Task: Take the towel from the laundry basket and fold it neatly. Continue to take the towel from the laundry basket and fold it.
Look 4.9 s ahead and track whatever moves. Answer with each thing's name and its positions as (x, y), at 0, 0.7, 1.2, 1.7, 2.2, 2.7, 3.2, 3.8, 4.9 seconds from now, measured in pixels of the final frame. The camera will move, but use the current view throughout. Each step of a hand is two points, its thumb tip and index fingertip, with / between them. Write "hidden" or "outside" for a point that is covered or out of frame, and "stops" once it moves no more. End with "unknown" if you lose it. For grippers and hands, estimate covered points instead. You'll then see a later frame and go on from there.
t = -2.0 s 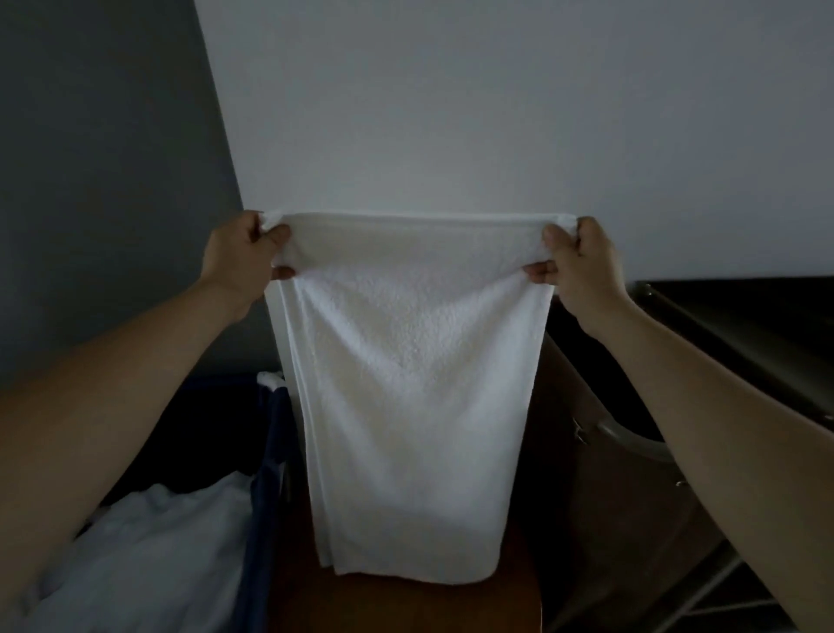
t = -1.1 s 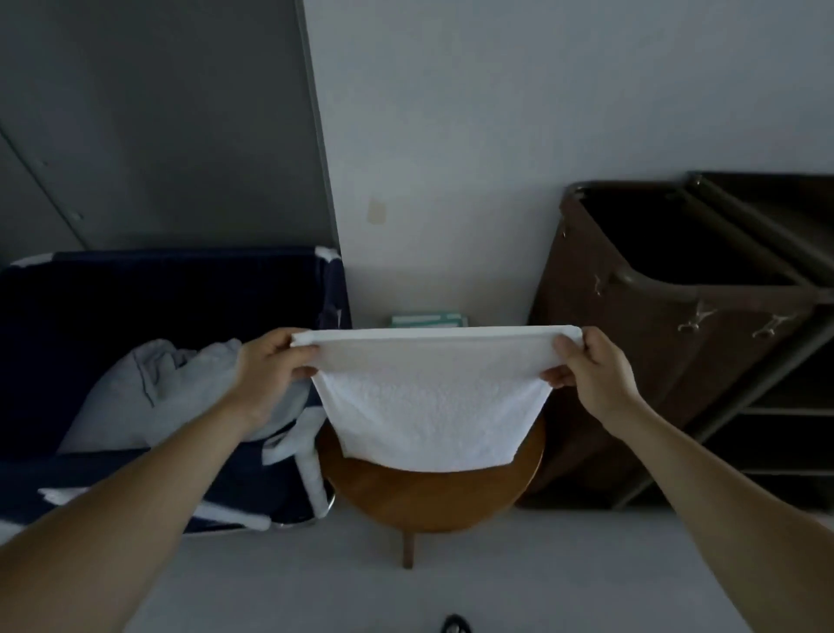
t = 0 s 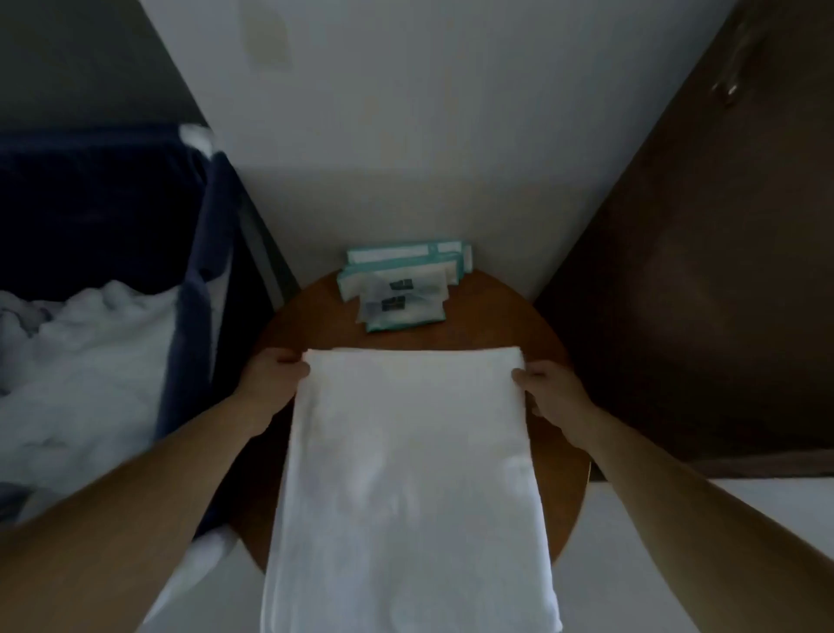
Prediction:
white towel: (412, 489) (412, 482) (412, 465) (411, 446) (414, 455) stops
white towel: (85, 385) (85, 385) (85, 385) (85, 385) (85, 385) (85, 385) (85, 385) (85, 385) outside
left hand: (305, 366)/(300, 356) (335, 382)/(303, 379) (300, 443)/(288, 459) (363, 472)/(340, 428) (364, 504)/(344, 457) (356, 542)/(339, 485) (196, 427)/(164, 357) outside outside
right hand: (512, 371)/(508, 374) (501, 385)/(520, 387) (517, 438)/(526, 458) (501, 462)/(537, 437) (482, 497)/(507, 455) (477, 528)/(496, 478) (286, 457)/(311, 365) (59, 423)/(75, 337) outside

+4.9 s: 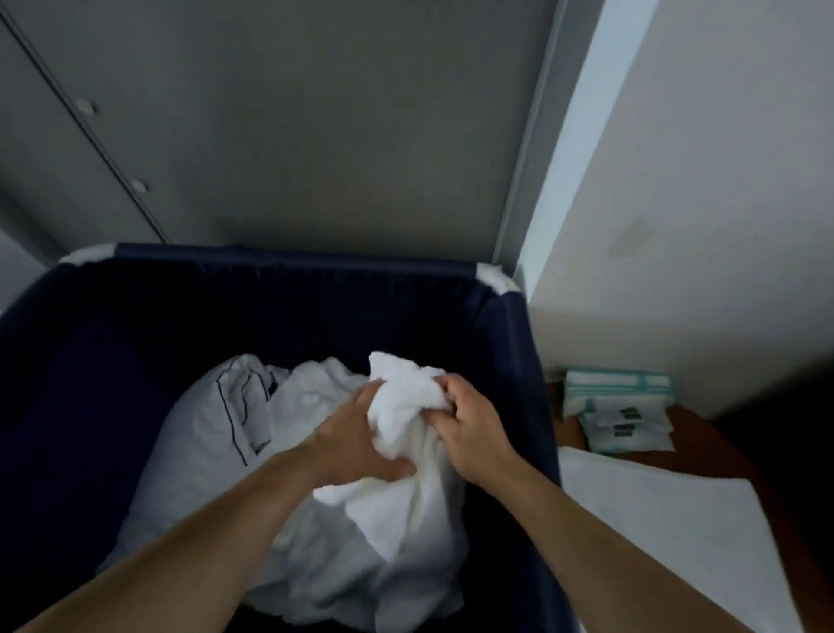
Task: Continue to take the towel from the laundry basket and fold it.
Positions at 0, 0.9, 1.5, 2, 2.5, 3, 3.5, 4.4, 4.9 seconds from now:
white towel: (388, 489) hidden outside outside outside outside outside outside hidden

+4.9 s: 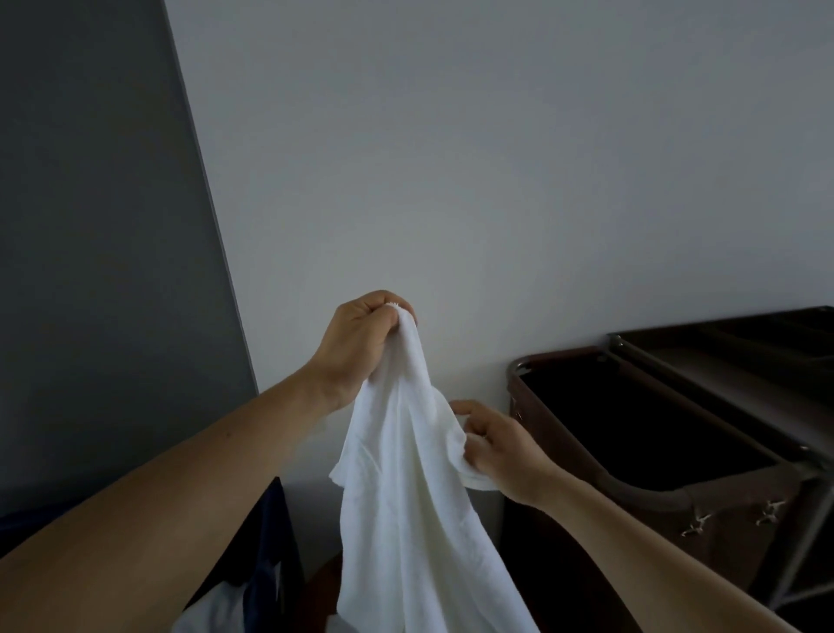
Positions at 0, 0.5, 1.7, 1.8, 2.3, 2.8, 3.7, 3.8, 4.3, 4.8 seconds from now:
white towel: (414, 509) (430, 522) (443, 548) (462, 552) (440, 519) (474, 540) (449, 527) (444, 526) (446, 528) (455, 524)
left hand: (392, 320)/(414, 330) (401, 316)/(418, 327) (403, 449)/(413, 408) (443, 444)/(437, 437) (352, 335)/(339, 348) (435, 420)/(439, 413) (446, 416)/(436, 418) (450, 432)/(450, 408) (439, 382)/(431, 404) (459, 386)/(465, 397)
right hand: (459, 443)/(437, 424) (442, 458)/(437, 450) (433, 414)/(459, 415) (421, 421)/(449, 422) (494, 491)/(488, 474) (469, 444)/(477, 446) (466, 380)/(477, 383) (454, 383)/(463, 385) (478, 423)/(474, 408) (477, 374)/(483, 378)

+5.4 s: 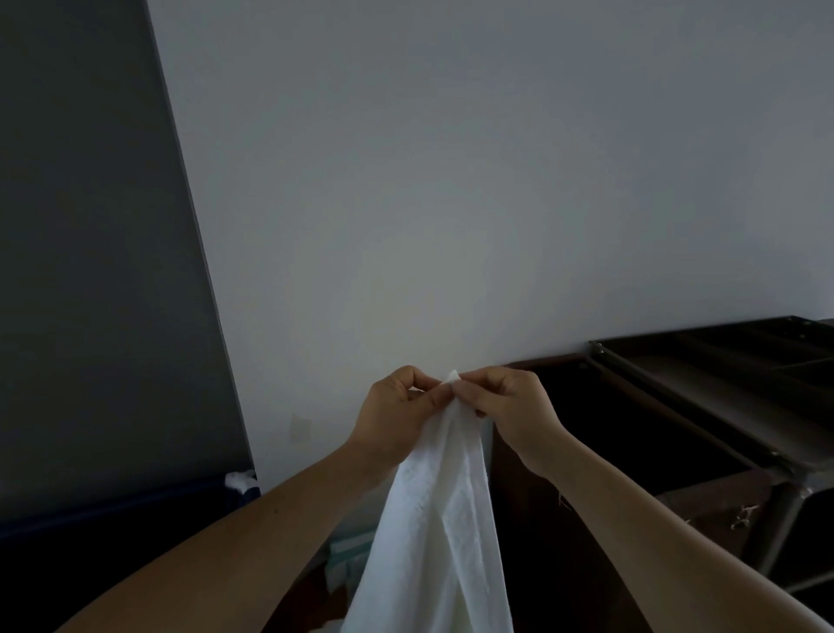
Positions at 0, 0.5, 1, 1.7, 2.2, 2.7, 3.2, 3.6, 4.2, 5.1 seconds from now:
white towel: (437, 535) (446, 522) (463, 424) (482, 369) (500, 388) (504, 400) (490, 409) (501, 408) (510, 408) (519, 410)
left hand: (453, 382)/(444, 394) (455, 396)/(445, 402) (448, 286)/(449, 322) (462, 268)/(470, 280) (403, 479)/(372, 469) (413, 520)/(402, 485) (467, 258)/(488, 274) (479, 300)/(478, 335) (436, 367)/(415, 396) (430, 412)/(430, 394)
right hand: (451, 382)/(447, 383) (460, 371)/(459, 384) (474, 198)/(471, 218) (504, 70)/(507, 108) (541, 80)/(542, 112) (512, 129)/(518, 157) (491, 172)/(491, 200) (519, 156)/(520, 182) (543, 147)/(540, 178) (562, 155)/(558, 184)

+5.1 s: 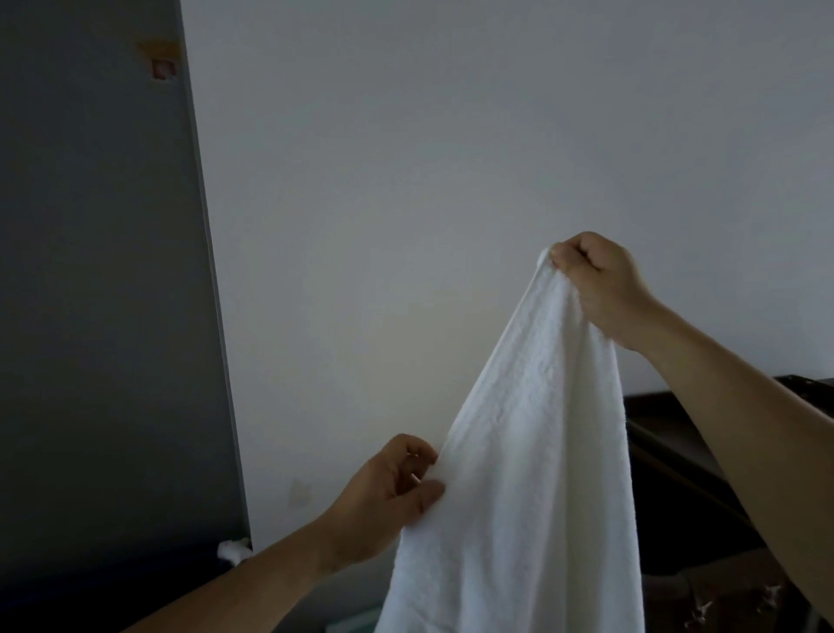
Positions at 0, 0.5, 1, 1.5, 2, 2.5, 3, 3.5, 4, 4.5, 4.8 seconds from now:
white towel: (528, 483) (528, 485) (512, 530) (490, 530) (491, 499) (504, 487) (475, 505) (468, 512) (470, 538) (472, 566) (457, 569)
left hand: (439, 483)/(439, 464) (429, 516)/(407, 535) (433, 433)/(428, 466) (484, 386)/(480, 411) (397, 464)/(401, 437) (350, 532)/(335, 567) (282, 413)/(278, 427) (268, 397)/(274, 394) (426, 375)/(428, 375) (442, 399)/(458, 414) (459, 442)/(468, 409)
right hand: (556, 243)/(554, 266) (553, 240)/(553, 262) (544, 305)/(542, 290) (487, 388)/(501, 393) (511, 290)/(522, 298) (525, 280)/(538, 286) (547, 294)/(563, 303) (561, 318)/(572, 325) (515, 334)/(525, 333) (454, 381)/(454, 381) (462, 388)/(443, 384)

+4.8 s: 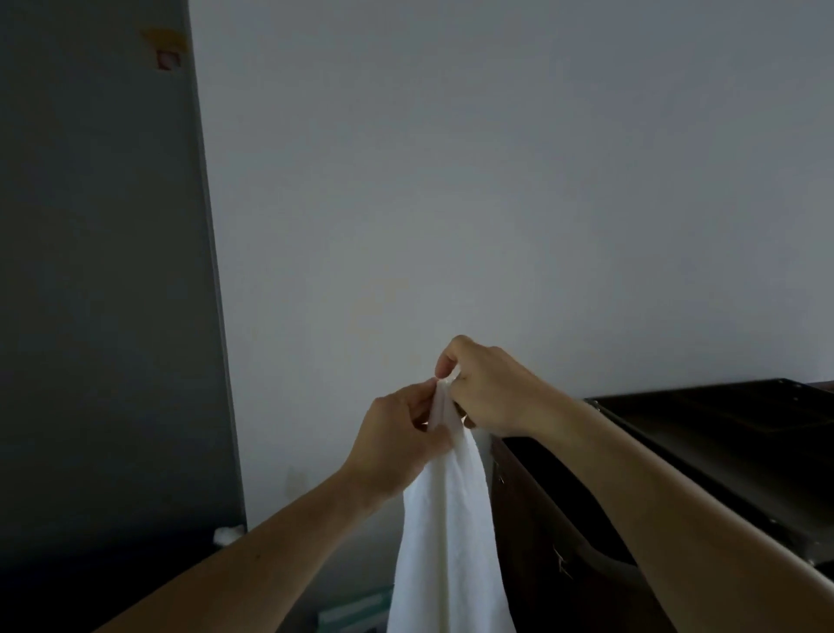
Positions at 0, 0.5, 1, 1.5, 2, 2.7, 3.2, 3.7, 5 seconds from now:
white towel: (446, 548) (436, 553) (422, 459) (419, 476) (406, 460) (411, 480) (403, 479) (410, 492) outside
left hand: (451, 429)/(461, 399) (443, 416)/(447, 415) (382, 256)/(393, 238) (305, 283)/(316, 272) (236, 272)/(239, 258) (273, 290)/(280, 297) (261, 293)/(268, 294) (281, 314)/(283, 318) outside
right hand: (455, 378)/(437, 374) (446, 396)/(435, 398) (510, 417)/(510, 374) (543, 409)/(567, 411) (516, 268)/(529, 265) (532, 307)/(542, 293) (527, 300)/(541, 298) (500, 314)/(511, 311) outside

